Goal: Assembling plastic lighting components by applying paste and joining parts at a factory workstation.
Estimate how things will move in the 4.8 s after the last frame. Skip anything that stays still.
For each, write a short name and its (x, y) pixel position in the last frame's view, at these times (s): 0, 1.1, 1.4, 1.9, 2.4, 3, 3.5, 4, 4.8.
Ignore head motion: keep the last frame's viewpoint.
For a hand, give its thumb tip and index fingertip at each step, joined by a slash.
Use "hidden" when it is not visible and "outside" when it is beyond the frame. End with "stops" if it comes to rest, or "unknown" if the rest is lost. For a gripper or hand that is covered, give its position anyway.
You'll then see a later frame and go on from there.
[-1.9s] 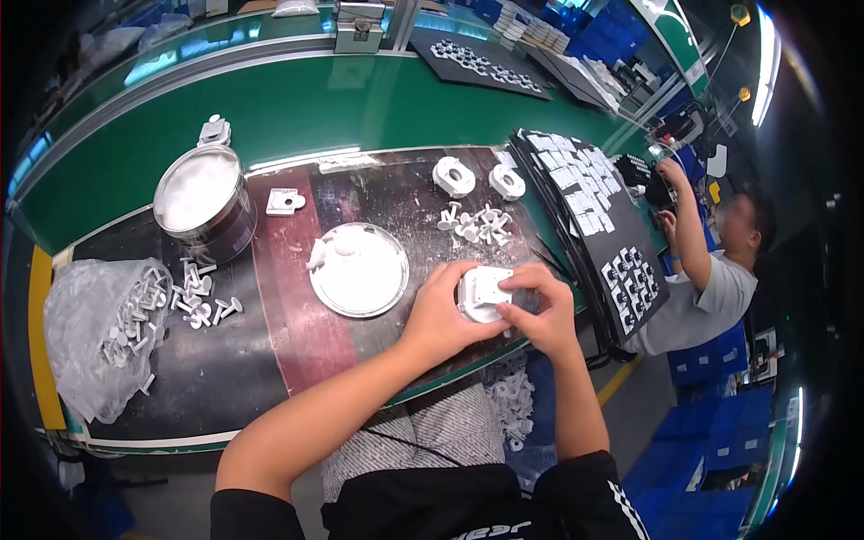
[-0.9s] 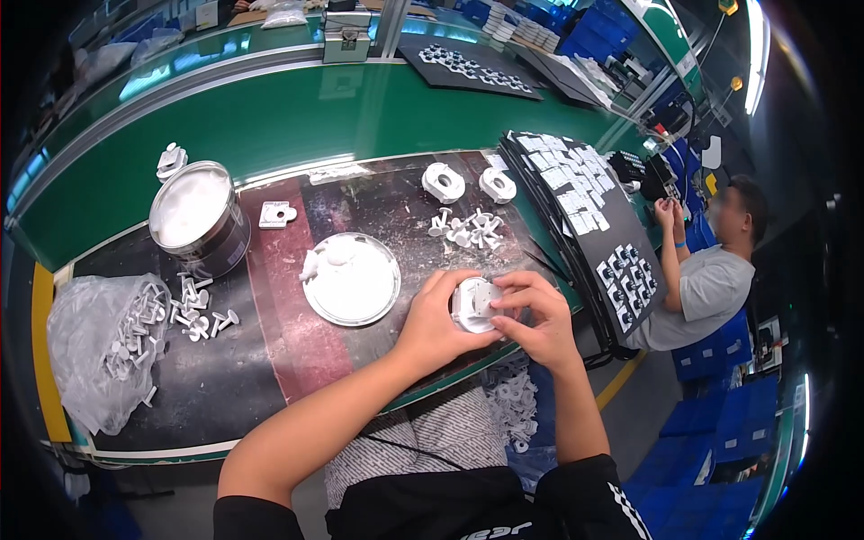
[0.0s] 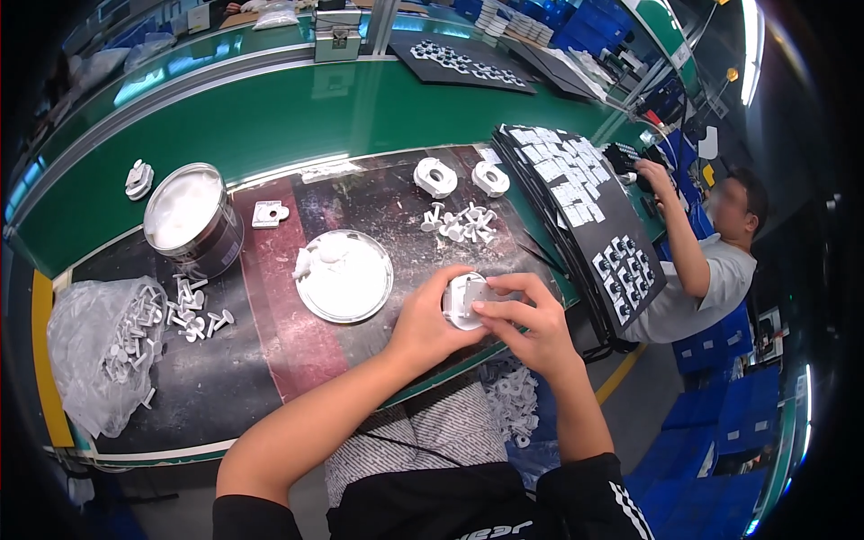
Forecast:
white round plastic housing: (466, 301) (466, 311) (465, 305) (466, 307) (482, 327) (481, 329) (492, 320) (479, 314) (481, 317)
square metal-backed LED plate: (477, 297) (475, 308) (472, 304) (479, 306) (494, 328) (492, 330) (497, 323) (482, 320) (482, 321)
left hand: (487, 327)/(467, 273) (484, 338)/(475, 281) (482, 334)/(472, 278) (480, 333)/(473, 277) (492, 362)/(495, 294) (491, 364)/(495, 301) (492, 354)/(497, 287) (481, 317)/(479, 287) (473, 308)/(480, 291)
right hand: (487, 321)/(478, 308) (491, 336)/(474, 310) (486, 331)/(469, 308) (485, 326)/(478, 298) (485, 356)/(503, 307) (486, 349)/(496, 309) (490, 343)/(517, 289) (495, 316)/(488, 290) (497, 307)/(486, 292)

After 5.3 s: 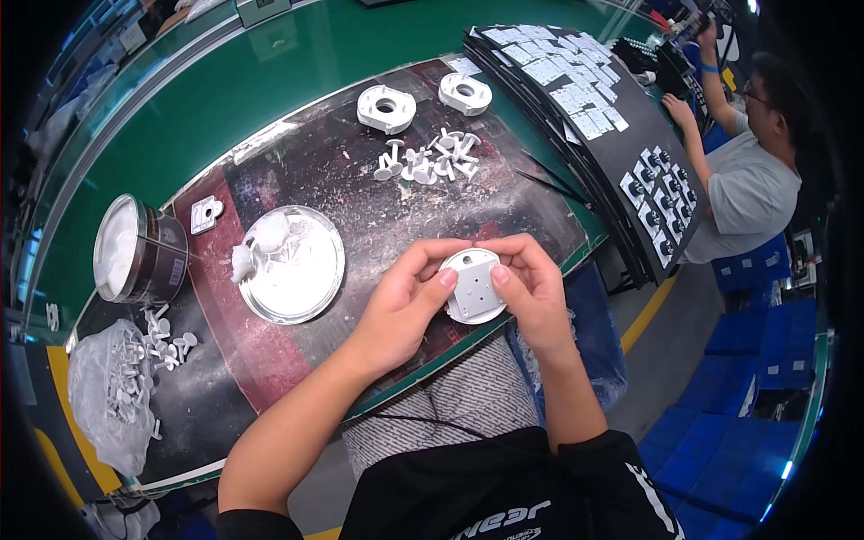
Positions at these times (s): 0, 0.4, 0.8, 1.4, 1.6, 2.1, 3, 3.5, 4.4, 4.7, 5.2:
square metal-backed LED plate: (477, 289) (474, 288) (475, 287) (503, 274) (496, 291) (489, 311) (480, 308) (470, 303) (482, 287) (481, 285) (482, 274)
left hand: (454, 272)/(468, 249) (453, 268)/(467, 246) (452, 271)/(464, 248) (470, 282)/(483, 236) (485, 304)/(487, 245) (480, 319)/(483, 259) (484, 320)/(478, 257) (481, 295)/(471, 257) (468, 280)/(470, 243) (467, 276)/(469, 243) (468, 275)/(461, 226)
right hand: (492, 269)/(481, 244) (493, 274)/(480, 244) (492, 276)/(479, 243) (517, 260)/(492, 237) (512, 284)/(497, 244) (496, 321)/(508, 283) (498, 311)/(496, 271) (493, 293)/(488, 261) (507, 272)/(499, 248) (505, 268)/(498, 246) (506, 267)/(498, 239)

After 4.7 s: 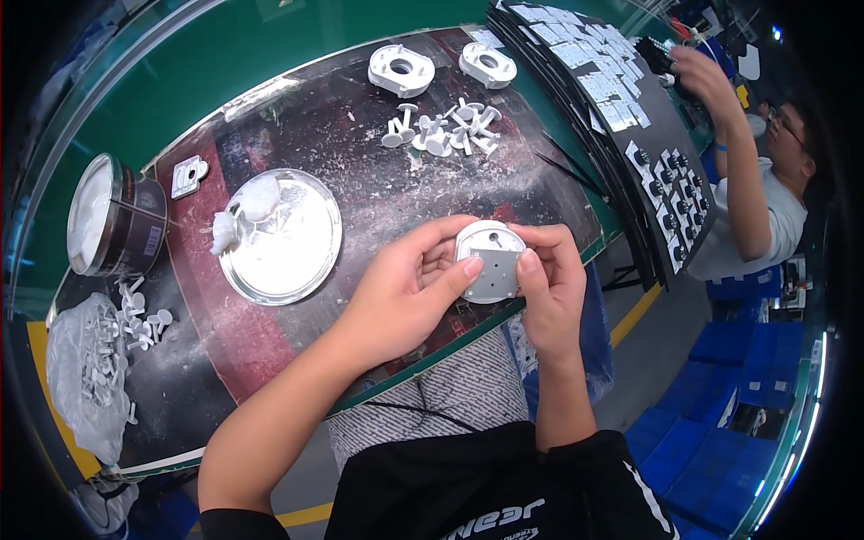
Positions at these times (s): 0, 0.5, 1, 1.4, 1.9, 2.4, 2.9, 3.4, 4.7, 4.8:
white round plastic housing: (489, 261) (490, 257) (491, 257) (498, 274) (507, 274) (485, 246) (515, 282) (513, 283) (510, 270) (505, 265)
square metal-backed LED plate: (493, 274) (495, 262) (498, 257) (512, 268) (520, 268) (497, 236) (528, 280) (526, 277) (521, 260) (517, 258)
white plastic flat-headed pin: hidden hidden hidden hidden (412, 98) (353, 106) (330, 159) (318, 173) (336, 118) (344, 112)
left hand: (480, 263)/(482, 225) (482, 263)/(476, 207) (502, 303)/(484, 211) (510, 318)/(500, 224) (518, 318)/(512, 227) (500, 284)/(458, 202) (523, 328)/(512, 218) (522, 329)/(512, 221) (523, 322)/(510, 211) (521, 319)/(506, 208)
right hand: (521, 257)/(514, 233) (521, 256)/(514, 225) (515, 252)/(506, 219) (434, 109)/(455, 109) (422, 109)/(432, 105) (362, 116)/(365, 106) (344, 159)/(337, 142) (336, 168)/(324, 158) (343, 131)/(346, 127) (353, 117)/(354, 113)

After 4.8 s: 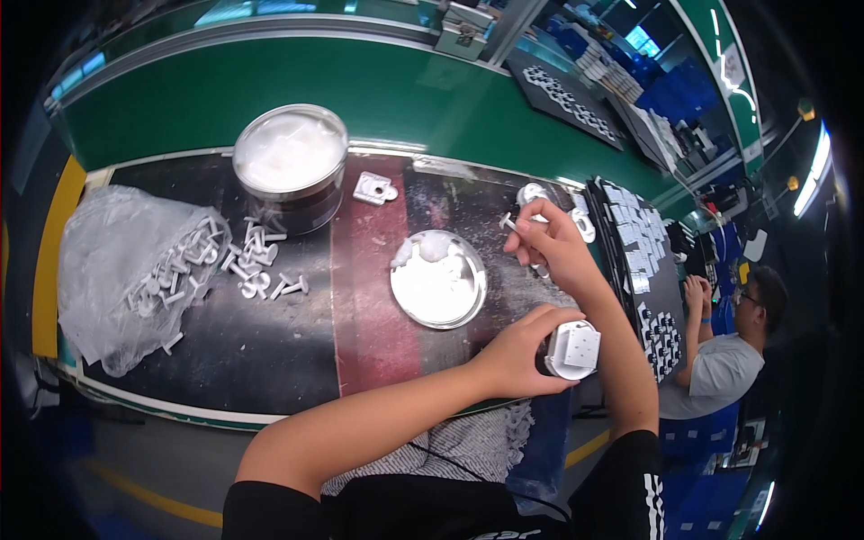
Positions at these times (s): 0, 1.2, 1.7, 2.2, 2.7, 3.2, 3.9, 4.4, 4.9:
white round plastic housing: (572, 350) (545, 353) (545, 365) (546, 366) (546, 366) (545, 370) (543, 353) (193, 102) (200, 103)
square metal-backed LED plate: (581, 347) (561, 346) (565, 355) (567, 354) (567, 353) (567, 357) (558, 351) (238, 103) (207, 107)
white plastic flat-headed pin: (510, 223) (603, 308) (587, 313) (581, 318) (583, 320) (574, 337) (570, 333) (231, 74) (202, 98)
left hand: (569, 383)/(585, 319) (555, 387)/(567, 323) (556, 398)/(568, 337) (557, 395)/(565, 341) (560, 394)/(565, 346) (558, 400)/(566, 342) (547, 389)/(566, 325) (258, 163)/(225, 80) (224, 131)/(201, 102)
right hand: (517, 230)/(513, 225) (598, 319)/(603, 301) (586, 315)/(590, 304) (581, 319)/(584, 309) (583, 323)/(586, 312) (582, 345)/(578, 331) (573, 323)/(568, 318) (573, 319)/(570, 326) (562, 326)/(564, 331)

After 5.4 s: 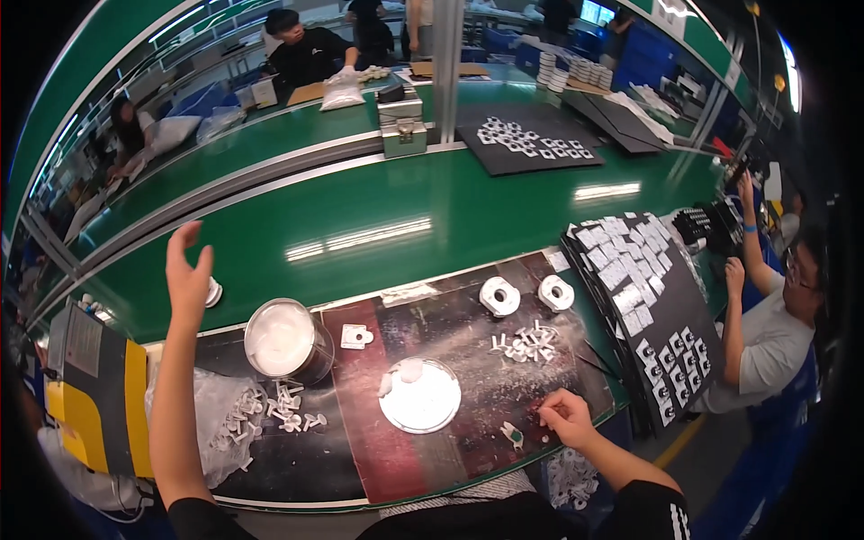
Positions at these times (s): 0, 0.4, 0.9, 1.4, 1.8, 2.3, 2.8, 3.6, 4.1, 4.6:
white round plastic housing: (499, 297) (495, 297) (484, 341) (516, 427) (523, 421) (511, 417) (509, 416) (509, 432) (502, 435) (502, 437)
square metal-backed LED plate: hidden (653, 390) (653, 390) (660, 387) (608, 408) (561, 397) (529, 427) (528, 433) (504, 437) (506, 439)
left hand: (209, 256)/(200, 229) (478, 327)/(492, 276) (495, 358)/(465, 308) (521, 441)/(513, 400) (504, 421)/(510, 393) (518, 434)/(499, 405) (516, 436)/(515, 439) (518, 451)/(495, 407) (510, 448)/(489, 419) (511, 451)/(487, 424)
right hand: (540, 412)/(543, 412) (522, 411)/(521, 410) (599, 421)/(602, 420) (657, 391)/(665, 374) (618, 407)/(617, 379) (575, 398)/(565, 383) (531, 450)/(539, 431) (532, 446)/(534, 430) (514, 451)/(510, 438) (517, 452)/(511, 442)

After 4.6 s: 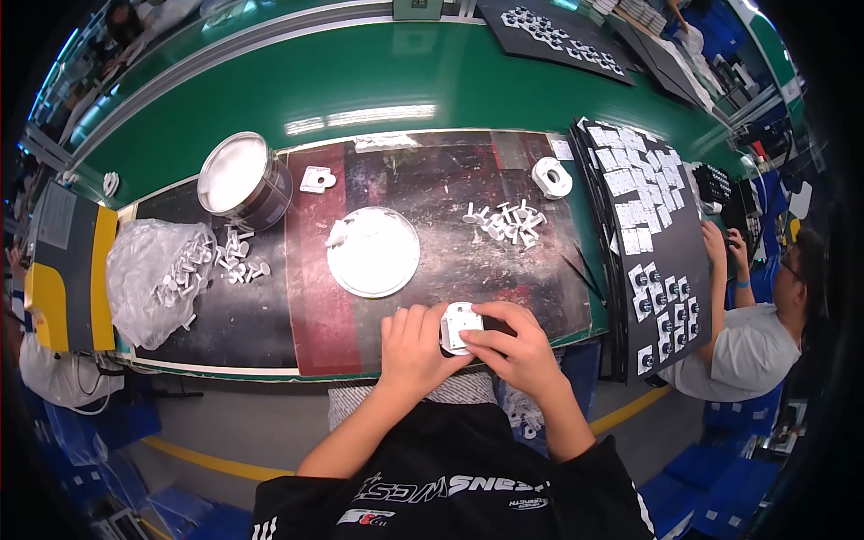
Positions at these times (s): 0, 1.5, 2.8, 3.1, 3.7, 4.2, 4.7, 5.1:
white plastic flat-headed pin: hidden hidden (386, 216) (377, 216) (393, 219) (481, 264) (469, 289) (465, 291)
right hand: (473, 350)/(468, 334) (486, 326)/(483, 309) (399, 218)/(398, 208) (388, 215)/(390, 210) (408, 224)/(405, 216) (480, 281)/(469, 254) (469, 295)/(466, 277) (465, 295)/(462, 278)

